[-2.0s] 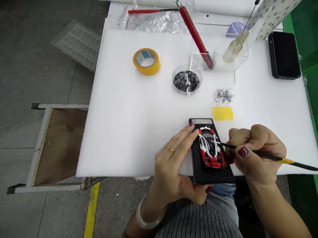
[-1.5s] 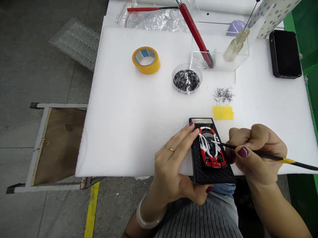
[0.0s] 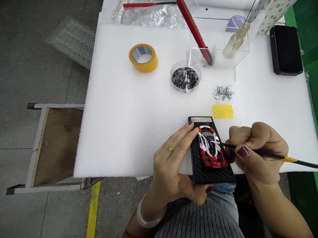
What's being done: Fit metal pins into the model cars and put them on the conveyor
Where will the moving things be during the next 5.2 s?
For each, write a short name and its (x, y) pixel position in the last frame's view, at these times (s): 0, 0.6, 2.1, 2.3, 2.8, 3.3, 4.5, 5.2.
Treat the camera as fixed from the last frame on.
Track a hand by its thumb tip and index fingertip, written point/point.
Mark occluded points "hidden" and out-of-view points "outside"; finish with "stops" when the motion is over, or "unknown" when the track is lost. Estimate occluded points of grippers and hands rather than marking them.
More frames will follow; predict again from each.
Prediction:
black tweezers with yellow band: (272, 155) (272, 155) (309, 177) (310, 180) outside outside outside hidden
left hand: (214, 187)/(197, 130) (212, 183)/(198, 130) (227, 174)/(202, 135) (223, 184)/(200, 134) (235, 218)/(203, 161) (205, 173)/(183, 136) (210, 178)/(182, 143) (206, 176)/(181, 141)
right hand: (237, 148)/(251, 155) (235, 151)/(250, 154) (280, 169)/(276, 158) (291, 177)/(277, 160) (294, 217)/(304, 181) outside/(290, 139) (260, 165)/(275, 176) outside

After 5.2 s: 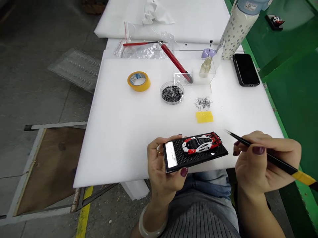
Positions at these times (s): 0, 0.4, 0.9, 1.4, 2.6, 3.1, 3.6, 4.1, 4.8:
red and white model car on black base: (196, 149) hidden (298, 136) hidden outside hidden hidden hidden hidden
black tweezers with yellow band: (278, 163) (247, 160) outside outside (233, 88) (238, 85) (236, 85) (235, 82) (242, 94)
left hand: (188, 165)/(168, 141) (190, 172)/(172, 142) (191, 164)/(193, 150) (205, 171)/(213, 162) (199, 175)/(209, 166) (188, 169)/(200, 168) (174, 152)/(179, 163) (176, 149)/(182, 158) (192, 125)/(201, 118)
right hand: (253, 145)/(250, 141) (216, 161)/(228, 152) (287, 147)/(307, 149) (297, 130)/(309, 128) (225, 80)/(218, 88) (226, 87)/(223, 95) (216, 87)/(220, 95) (213, 87)/(219, 95) (217, 103)/(225, 110)

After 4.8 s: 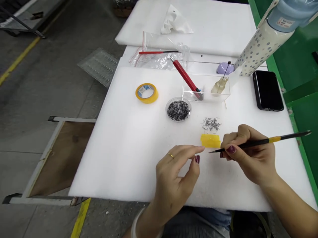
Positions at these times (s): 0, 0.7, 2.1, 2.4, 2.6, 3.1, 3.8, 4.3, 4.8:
red and white model car on black base: hidden hidden hidden hidden outside (202, 186) (190, 171) stops
black tweezers with yellow band: (261, 141) (260, 142) hidden hidden outside outside (235, 84) (247, 205) (242, 205)
thin glue needle with dark ball end: (227, 70) (227, 70) (227, 70) (227, 70) (227, 70) (227, 70) (228, 71) (209, 177) (208, 174)

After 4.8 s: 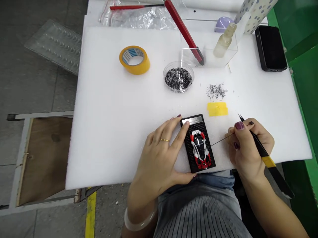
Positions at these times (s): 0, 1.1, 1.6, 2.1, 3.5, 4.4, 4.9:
red and white model car on black base: (198, 145) (199, 143) (212, 143) (207, 144) (218, 149) (217, 149) (214, 149)
black tweezers with yellow band: (264, 156) (312, 76) (270, 65) (271, 65) (270, 101) (260, 106) (269, 109)
thin glue needle with dark ball end: (222, 139) (243, 17) stops
left hand: (196, 170)/(188, 123) (191, 168)/(191, 126) (211, 189)/(198, 121) (189, 144)/(196, 123) (227, 193)/(205, 125) (221, 194)/(204, 125) (201, 154)/(200, 124)
right hand: (239, 121)/(240, 137) (302, 48)/(266, 66) (244, 74)/(248, 82) (244, 77)/(248, 81) (225, 108)/(236, 114) (219, 113)/(233, 116) (231, 107)/(240, 111)

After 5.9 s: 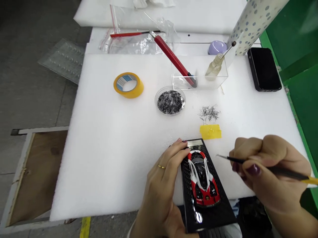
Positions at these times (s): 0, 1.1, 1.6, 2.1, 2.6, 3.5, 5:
black tweezers with yellow band: (278, 171) (257, 149) (275, 158) (263, 180) (259, 184) (256, 184) (254, 184)
tiny metal pin: (218, 155) (213, 129) (222, 138) (208, 159) (206, 169) stops
left hand: (194, 192)/(191, 150) (190, 180)/(190, 152) (189, 184)/(190, 151) (195, 204)/(190, 152) (194, 193)/(190, 150) (195, 185)/(190, 150) (193, 194)/(190, 151)
right hand: (239, 162)/(255, 170) (221, 129)/(232, 141) (237, 141)/(248, 152) (226, 166)/(239, 177) (224, 174)/(241, 183) (220, 176)/(240, 187) (228, 173)/(241, 181)

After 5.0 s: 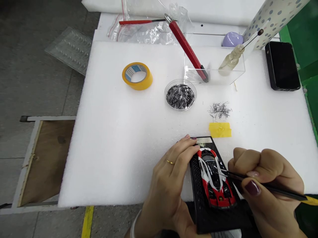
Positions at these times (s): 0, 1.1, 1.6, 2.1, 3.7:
red and white model car on black base: (216, 182) (206, 174) (205, 174) (205, 174) (209, 183)
black tweezers with yellow band: (276, 189) hidden (245, 203) (249, 205) (260, 200)
tiny metal pin: (216, 170) (208, 177) (208, 176) (208, 176) hidden
left hand: (204, 193)/(199, 148) (207, 201)/(198, 161) (209, 205)/(198, 161) (209, 206)/(198, 160) (200, 191)/(196, 173)

